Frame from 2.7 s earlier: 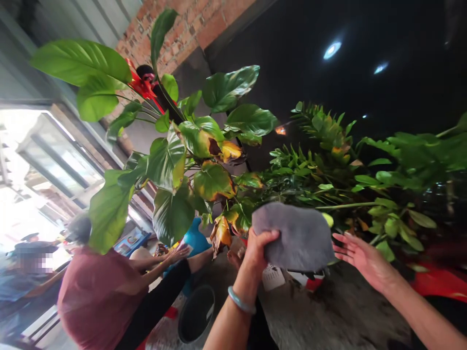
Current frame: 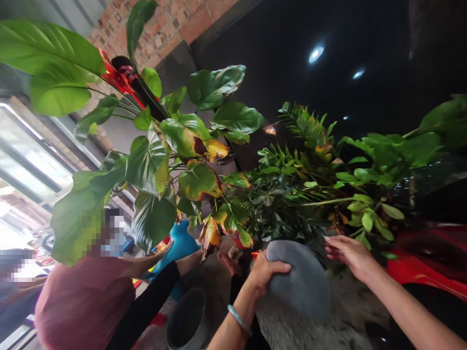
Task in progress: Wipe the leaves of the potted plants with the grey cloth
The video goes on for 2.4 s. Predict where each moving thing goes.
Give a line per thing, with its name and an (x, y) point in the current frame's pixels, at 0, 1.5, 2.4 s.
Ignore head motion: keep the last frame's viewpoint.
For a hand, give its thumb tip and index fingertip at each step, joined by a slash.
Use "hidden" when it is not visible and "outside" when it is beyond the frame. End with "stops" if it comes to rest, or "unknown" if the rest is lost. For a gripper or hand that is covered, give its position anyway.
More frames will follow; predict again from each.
grey cloth: (299, 278) (261, 203) (265, 259)
left hand: (291, 262)/(285, 250) (255, 217)/(252, 214) (252, 247)/(253, 247)
right hand: (320, 241)/(330, 240) (322, 251)/(317, 247) (322, 251)/(319, 248)

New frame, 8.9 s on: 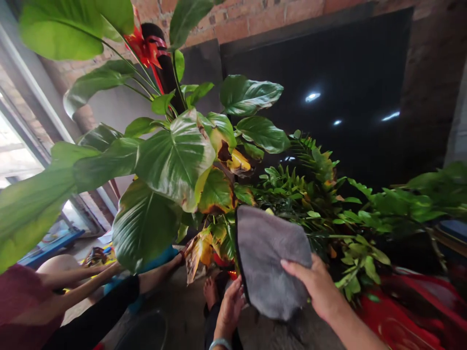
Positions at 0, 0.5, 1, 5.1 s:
grey cloth: (272, 262) (291, 272) (300, 293) (311, 247)
left hand: (238, 280)/(243, 274) (238, 281)/(242, 273) (240, 281)/(244, 273) (273, 268)/(273, 268)
right hand: (282, 263)/(281, 256) (300, 266)/(297, 260) (313, 268)/(311, 266) (319, 257)/(317, 255)

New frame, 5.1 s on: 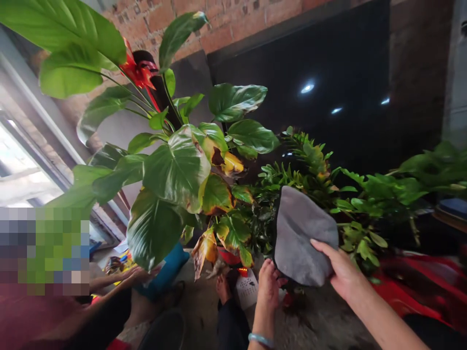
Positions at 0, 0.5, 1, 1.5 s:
grey cloth: (304, 237) (337, 231) (333, 258) (328, 289)
left hand: (274, 260)/(275, 261) (287, 270)/(285, 261) (285, 273)/(283, 265) (279, 267)/(275, 266)
right hand: (311, 245)/(311, 244) (337, 238)/(342, 233) unknown

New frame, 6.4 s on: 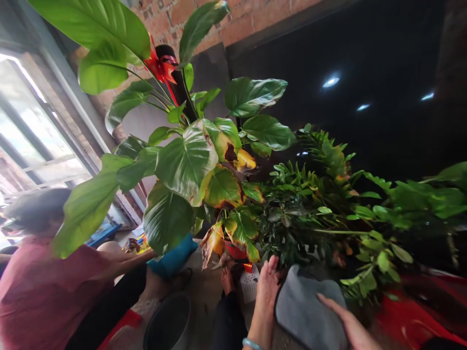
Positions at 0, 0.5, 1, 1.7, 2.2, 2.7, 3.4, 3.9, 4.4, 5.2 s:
grey cloth: (309, 309) (320, 295) (282, 287) (269, 265) (274, 284) (268, 264) (257, 250) (285, 279) (315, 304) (324, 217)
right hand: (317, 286)/(320, 292) (326, 277)/(324, 286) (293, 279)/(289, 281) (300, 264)/(300, 260) (310, 270)/(309, 268) (332, 272)/(321, 272) (337, 271)/(323, 272) (338, 271)/(322, 272) (340, 270)/(324, 274) (347, 262)/(325, 270)

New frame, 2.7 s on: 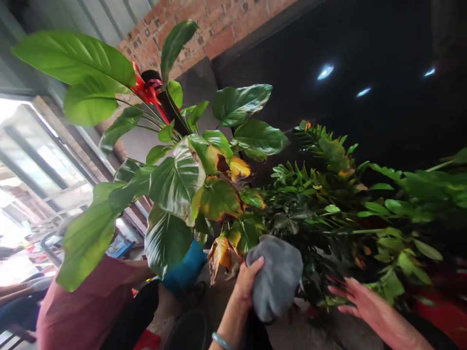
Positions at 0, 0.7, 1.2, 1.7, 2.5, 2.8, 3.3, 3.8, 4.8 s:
grey cloth: (276, 276) (263, 261) (295, 293) (330, 322) (329, 221) (336, 314) (324, 312) (317, 313) (269, 264)
left hand: (262, 251)/(260, 251) (253, 248)/(252, 244) (281, 284)/(278, 266) (313, 302)/(309, 280) (320, 221)/(310, 214) (333, 289)/(330, 275) (318, 282)/(313, 267) (312, 293)/(307, 277) (267, 259)/(260, 255)
right hand: (348, 280)/(337, 279) (354, 278)/(339, 280) (355, 278)/(337, 280) (357, 278)/(339, 283) (363, 268)/(341, 278) (366, 274)/(343, 275) (363, 270)/(340, 282) (356, 272)/(336, 282) (338, 291)/(342, 280)

